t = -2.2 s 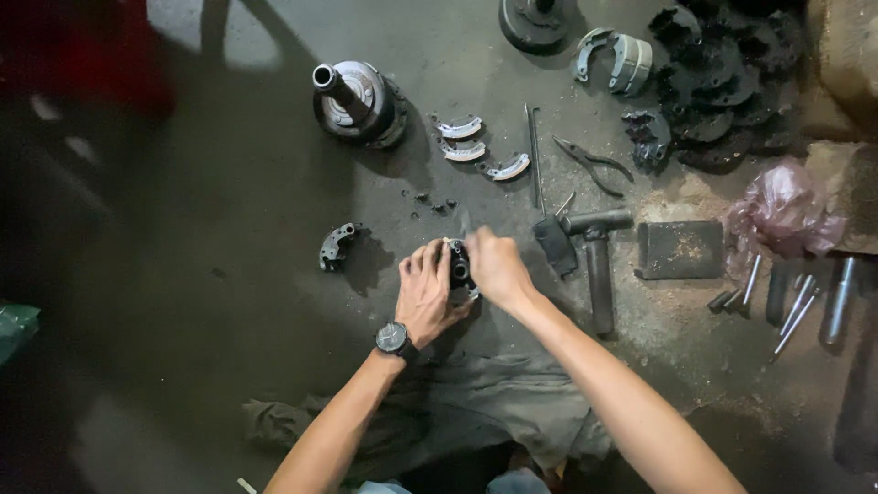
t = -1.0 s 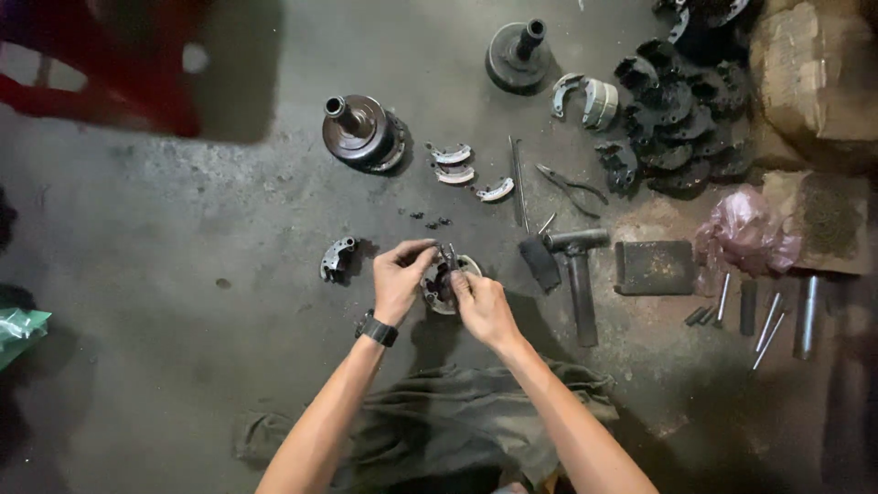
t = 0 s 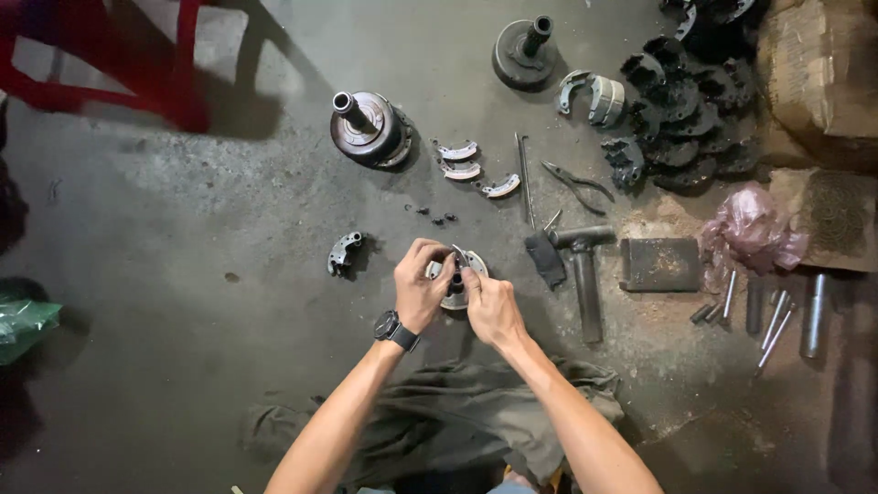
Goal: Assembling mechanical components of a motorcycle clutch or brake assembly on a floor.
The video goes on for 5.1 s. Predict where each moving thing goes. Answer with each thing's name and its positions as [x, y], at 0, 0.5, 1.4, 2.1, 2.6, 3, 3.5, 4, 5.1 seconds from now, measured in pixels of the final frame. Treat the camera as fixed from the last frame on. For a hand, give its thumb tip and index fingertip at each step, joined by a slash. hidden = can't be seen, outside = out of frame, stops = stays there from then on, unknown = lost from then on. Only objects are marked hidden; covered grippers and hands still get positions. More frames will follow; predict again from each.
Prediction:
curved-jaw metal pliers: [466, 266] [486, 281] [471, 277] [478, 271] [474, 272] [488, 266] [498, 263] [493, 254] [481, 266]
left hand: [450, 257]/[445, 251] [438, 270]/[437, 259] [437, 286]/[444, 285] [437, 282]/[444, 286] [442, 284]/[447, 290] [432, 261]/[428, 255] [447, 246]/[447, 242] [450, 245]/[450, 241] [448, 257]/[450, 243]
right hand: [466, 269]/[470, 291] [481, 290]/[473, 301] [458, 287]/[456, 297] [469, 279]/[461, 289] [459, 285]/[459, 293] [476, 274]/[478, 282] [496, 267]/[504, 282] [490, 262]/[486, 257] [474, 252]/[479, 268]

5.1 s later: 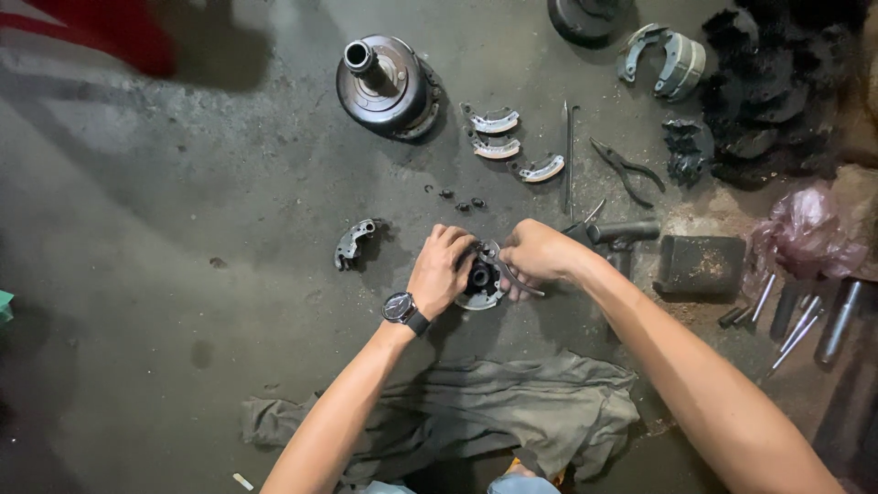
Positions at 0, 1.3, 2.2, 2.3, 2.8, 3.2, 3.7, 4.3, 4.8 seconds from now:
curved-jaw metal pliers: [508, 272] [494, 249] [519, 244] [507, 245] [484, 267] [485, 271] [489, 273] [494, 264] [524, 243]
small dark circlip: [428, 189] [428, 189] [440, 201] [454, 216] [469, 247] [477, 258] [476, 256] [482, 251] [487, 224]
left hand: [470, 258]/[474, 243] [480, 318]/[457, 254] [431, 209]/[432, 196] [449, 224]/[449, 218] [468, 254]/[458, 225] [474, 266]/[473, 242] [478, 265]/[473, 256] [485, 263]/[483, 254] [455, 262]/[447, 248]
right hand: [502, 255]/[505, 272] [496, 245]/[503, 249] [506, 253]/[500, 251] [505, 257]/[498, 260] [487, 280]/[490, 294] [487, 284]/[494, 292] [490, 281]/[491, 295] [498, 277]/[497, 282] [518, 255]/[521, 247]

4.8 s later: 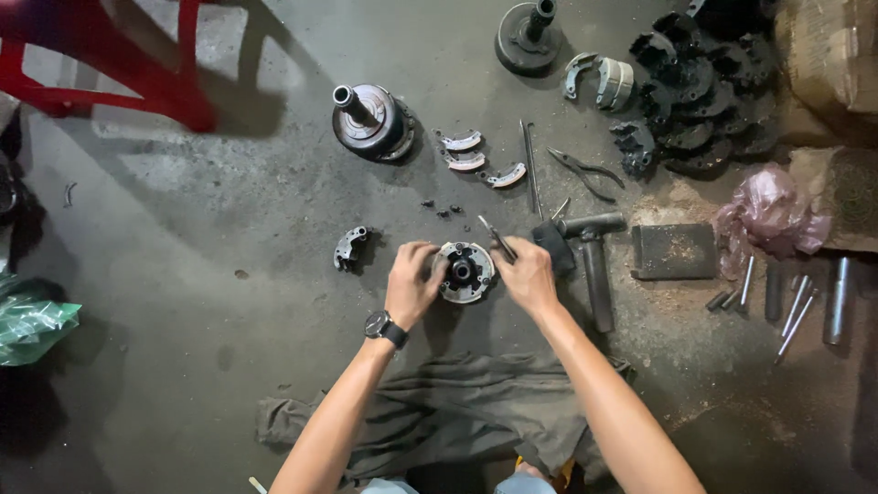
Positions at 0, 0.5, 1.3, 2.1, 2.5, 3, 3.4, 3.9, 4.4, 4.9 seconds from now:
curved-jaw metal pliers: [501, 242] [463, 230] [514, 229] [455, 251] [458, 251] [464, 261] [498, 272] [512, 239] [515, 241] [500, 271]
small dark circlip: [466, 228] [460, 229] [449, 232] [442, 236] [445, 239] [454, 250] hidden hidden hidden hidden
left hand: [438, 259]/[431, 247] [434, 270]/[431, 253] [445, 239]/[451, 235] [439, 239]/[436, 233] [444, 243]/[439, 235] [451, 253]/[446, 246] [453, 269]/[455, 257] [443, 255]/[440, 252] [456, 229]/[453, 224] [461, 255]/[462, 242]
right hand: [496, 252]/[498, 246] [481, 234]/[468, 224] [483, 234]/[492, 241] [454, 259]/[466, 274] [458, 254]/[467, 275] [467, 267]/[473, 286] [496, 278]/[486, 296] [506, 246]/[502, 256] [509, 249]/[502, 262] [500, 259]/[494, 267]

